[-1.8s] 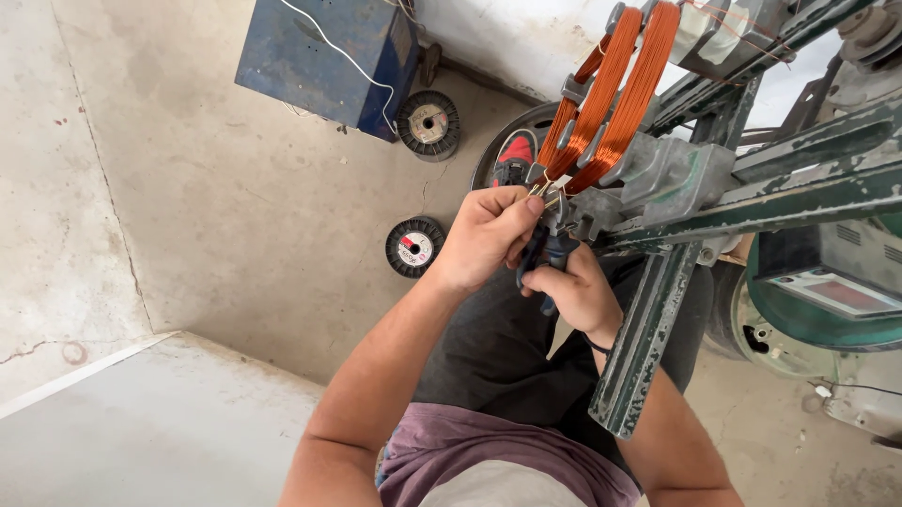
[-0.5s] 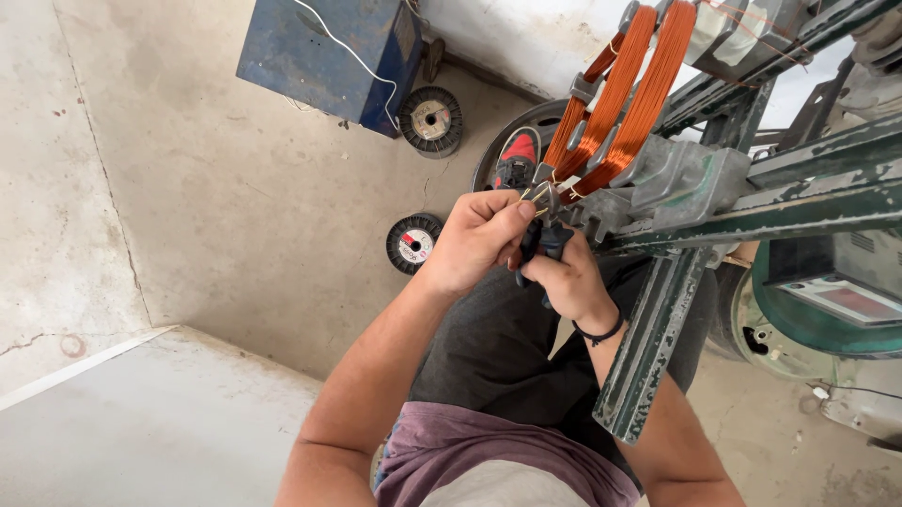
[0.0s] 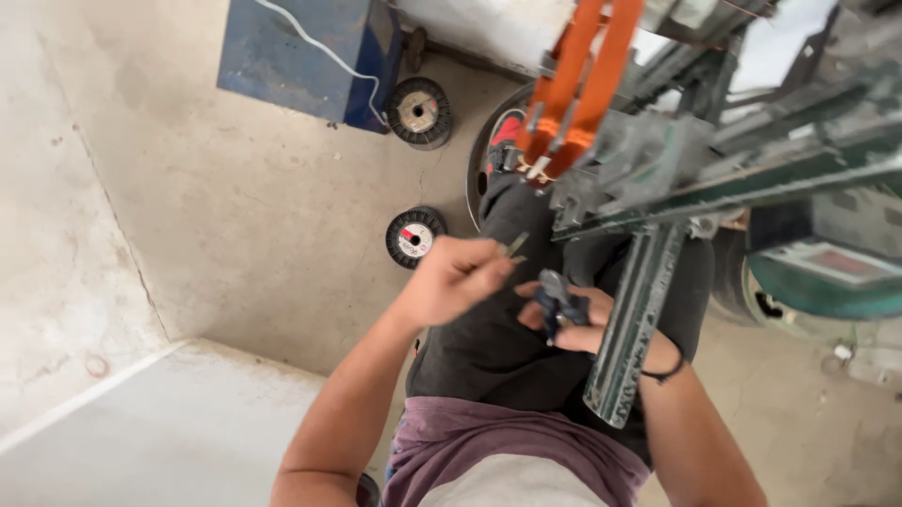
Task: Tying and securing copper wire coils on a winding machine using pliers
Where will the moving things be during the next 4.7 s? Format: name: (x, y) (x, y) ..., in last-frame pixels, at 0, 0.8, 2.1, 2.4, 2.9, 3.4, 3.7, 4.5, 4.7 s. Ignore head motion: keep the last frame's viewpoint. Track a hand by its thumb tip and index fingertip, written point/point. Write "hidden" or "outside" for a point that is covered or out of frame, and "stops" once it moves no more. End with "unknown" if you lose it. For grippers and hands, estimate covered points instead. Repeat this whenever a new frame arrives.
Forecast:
blue-handled cutting pliers: (558, 301) (707, 359) (700, 330) (699, 328) (695, 325) (690, 323) stops
metal winding frame with stepped coil forms: (674, 166) (674, 166) (659, 156) (656, 142) (672, 170) (676, 163) stops
pale yellow tie string ends: hidden hidden hidden hidden (525, 198) (525, 198) (523, 190) (512, 185) (508, 180)
left hand: (512, 264)/(495, 283) (641, 231)/(673, 225) (515, 181)/(514, 162) (526, 210)/(521, 181) (615, 331)/(604, 254) (512, 183)/(501, 163) (530, 215)/(517, 196) (529, 185)/(520, 152) (517, 170)/(515, 152)
right hand: (551, 335)/(523, 301) (682, 381)/(668, 335) (694, 329)/(659, 312) (694, 325)/(657, 310) (691, 321)/(654, 309) stops

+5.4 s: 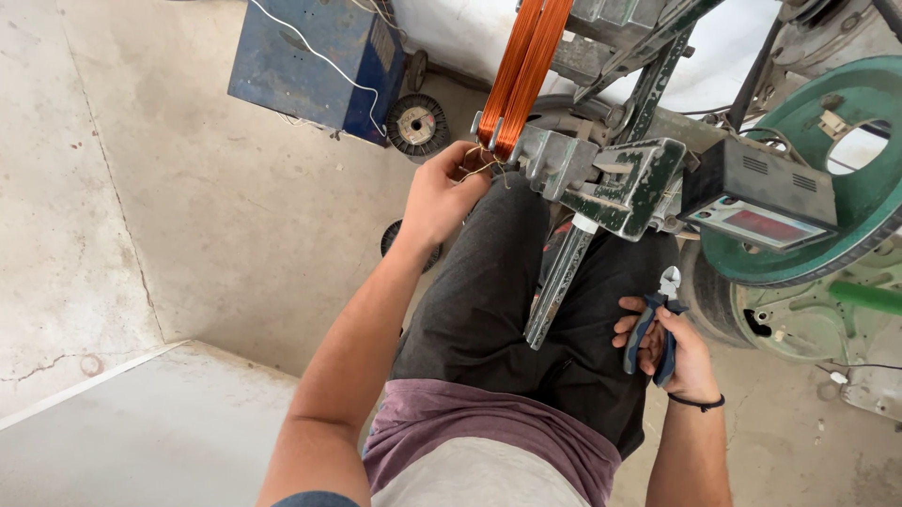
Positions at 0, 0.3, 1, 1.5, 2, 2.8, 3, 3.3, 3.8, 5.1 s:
blue-handled cutting pliers: (658, 313) (658, 312) (657, 311) (634, 310) (504, 232) (497, 204) (486, 208) (487, 201) (486, 196) (699, 357)
copper wire coils: (523, 73) (523, 73) (523, 73) (531, 72) (535, 71) (539, 69) (538, 70) (542, 72) (543, 71) (503, 53)
pale yellow tie string ends: (481, 166) (483, 167) (475, 172) (478, 161) (478, 164) (475, 162) (469, 157) (468, 161) (463, 158) hidden
left hand: (489, 181)/(494, 160) (523, 185)/(497, 168) (481, 162)/(501, 183) (475, 157)/(470, 200) (470, 164)/(468, 205) (469, 165)/(465, 205) (460, 162)/(458, 202) (459, 164)/(454, 204) (452, 163)/(452, 203) (643, 205)/(656, 183)
right hand: (664, 308)/(624, 301) (663, 308)/(624, 301) (661, 308)/(622, 301) (625, 310)/(603, 299) (484, 261)/(471, 256) (483, 220)/(478, 217) (480, 228)/(469, 214) (473, 223)/(465, 207) (472, 218)/(461, 203) (670, 365)/(679, 337)

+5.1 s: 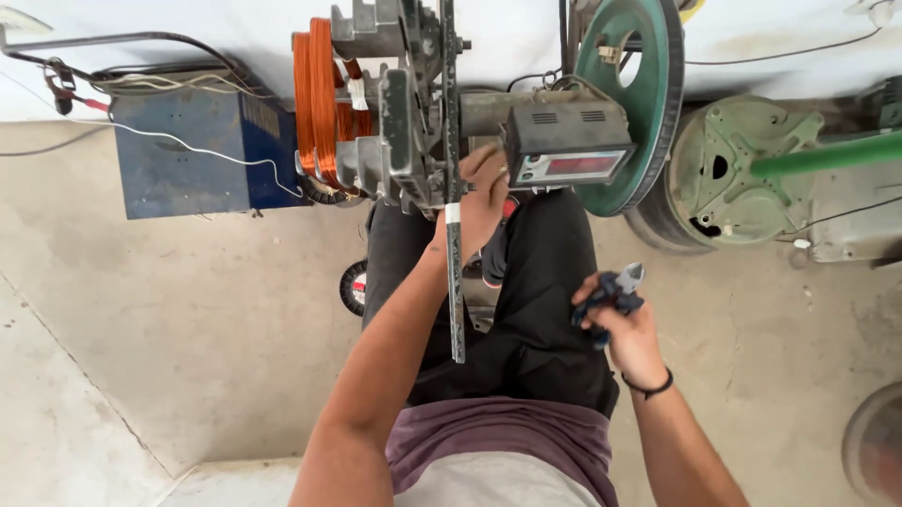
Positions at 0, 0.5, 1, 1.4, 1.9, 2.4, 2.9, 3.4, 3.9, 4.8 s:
blue-handled cutting pliers: (613, 296) (695, 73) hidden hidden hidden hidden hidden hidden hidden hidden
copper wire coils: (320, 101) (299, 100) (300, 121) (321, 123) (321, 123) (321, 123) (321, 123) (321, 123) (321, 123) (290, 140)
metal winding frame with stepped coil forms: (420, 127) (416, 128) (401, 131) (412, 139) (419, 141) (431, 139) (433, 135) (434, 133) (434, 129) (420, 143)
left hand: (507, 183)/(510, 159) (444, 242)/(420, 203) (430, 252)/(423, 228) (411, 268)/(409, 261) (404, 280)/(393, 257) (398, 261)/(394, 262) (398, 263)/(382, 232) (433, 283)/(430, 278) (394, 237)/(394, 226) (383, 372)/(400, 372)
right hand: (592, 314)/(590, 285) (664, 75)/(694, 56) (622, 86)/(627, 83) (545, 260)/(549, 252) (436, 230)/(445, 240) (445, 225)/(452, 228) (454, 226)/(452, 221) (443, 229)/(446, 224) (443, 259)/(435, 255) (380, 276)/(360, 256)

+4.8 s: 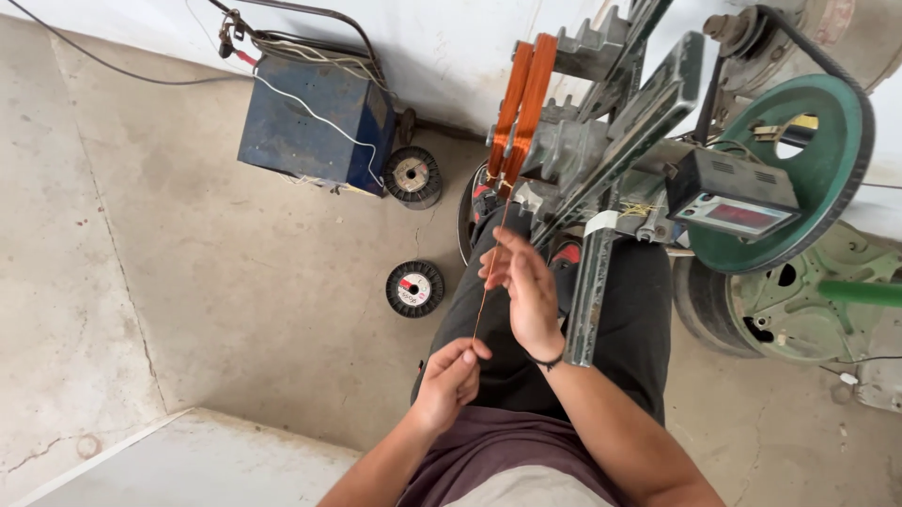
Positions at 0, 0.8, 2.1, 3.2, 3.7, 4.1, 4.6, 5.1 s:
copper wire coils: (521, 113) (494, 118) (465, 105) (485, 98) (491, 100) (501, 104) (510, 99) (515, 99)
left hand: (473, 351)/(486, 356) (494, 331)/(520, 327) (471, 280)/(500, 270) (479, 219)/(494, 211) (479, 207)/(506, 195) (503, 198)/(511, 195) (496, 212)/(489, 205) (508, 200)/(488, 202)
right hand: (517, 258)/(494, 237) (518, 399)/(513, 396) (510, 289)/(490, 249) (507, 198)/(490, 190) (502, 217)/(475, 208) (510, 195)/(526, 210) (512, 211)/(501, 191) (520, 207)/(530, 199)

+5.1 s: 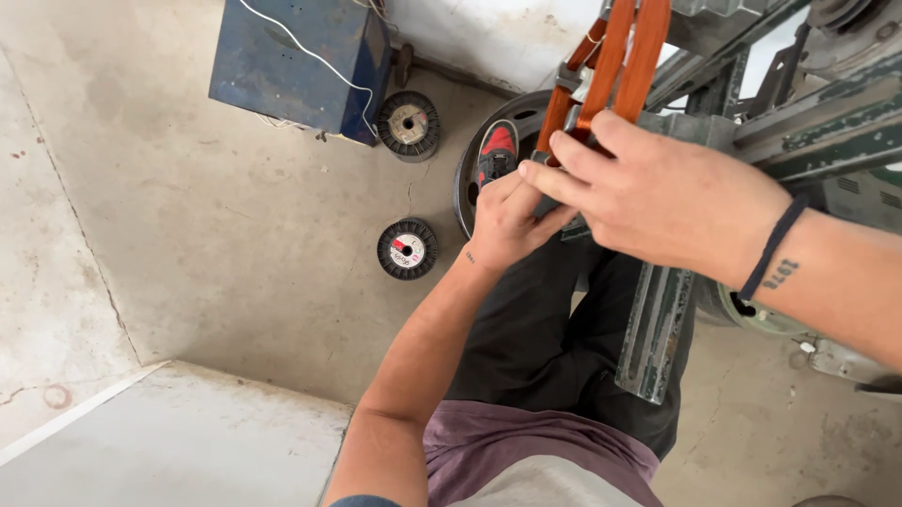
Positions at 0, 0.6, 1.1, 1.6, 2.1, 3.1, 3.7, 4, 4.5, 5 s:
copper wire coils: (609, 70) (601, 96) (598, 105) (598, 104) (603, 102) (595, 102) (616, 108) (634, 113) (605, 108) (629, 103)
left hand: (574, 195)/(547, 194) (580, 186)/(575, 181) (578, 181)/(564, 177) (558, 162)/(560, 131) (571, 186)/(582, 177) (519, 159)/(490, 144) (438, 242)/(450, 258) (472, 265)/(484, 268) (512, 22)/(487, 63) (523, 199)/(528, 213)
right hand: (599, 209)/(607, 198) (708, 295)/(695, 311) (624, 216)/(627, 238) (661, 216)/(663, 217) (638, 197)/(642, 207) (633, 261)/(624, 268) (605, 258)/(601, 269) (599, 261)/(595, 266) (604, 264)/(598, 269) (594, 264)/(591, 270)

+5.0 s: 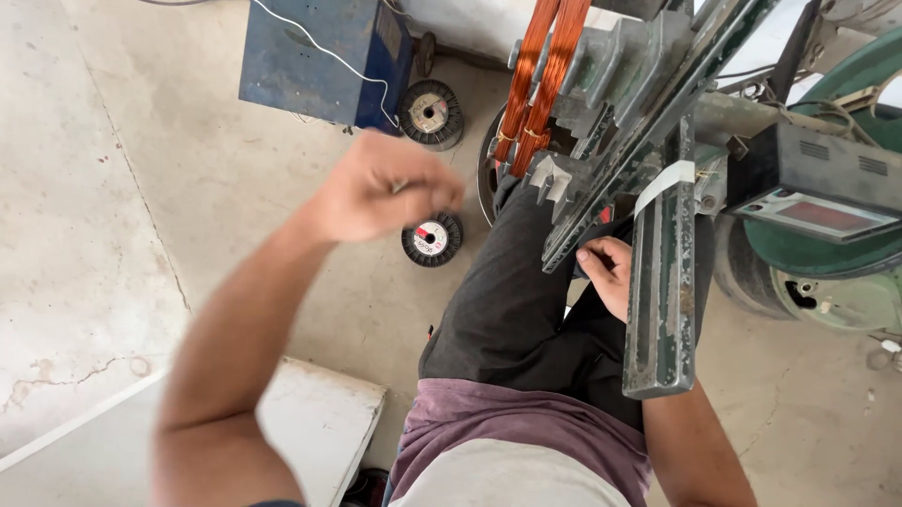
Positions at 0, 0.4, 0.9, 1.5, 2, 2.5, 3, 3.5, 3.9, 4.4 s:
metal winding frame with stepped coil forms: (645, 124) (645, 124) (645, 124) (645, 124) (645, 124) (645, 124) (645, 124) (645, 124) (645, 124) (628, 113)
left hand: (444, 187)/(452, 201) (442, 92)/(431, 105) (469, 121)/(479, 104) (486, 160)/(497, 166) (490, 152)/(484, 167) (481, 150)/(482, 164) (489, 152)/(463, 153) (509, 131)/(519, 124) (461, 137)/(472, 124) (581, 247)/(564, 200)
right hand: (582, 251)/(582, 256) (583, 253)/(583, 257) (581, 249)/(581, 251) (572, 251)/(575, 247) (570, 253)/(584, 255) (589, 241)/(594, 271) (572, 260)/(574, 263) (578, 259)/(580, 268) (675, 232)/(684, 227) (687, 197)/(695, 223)

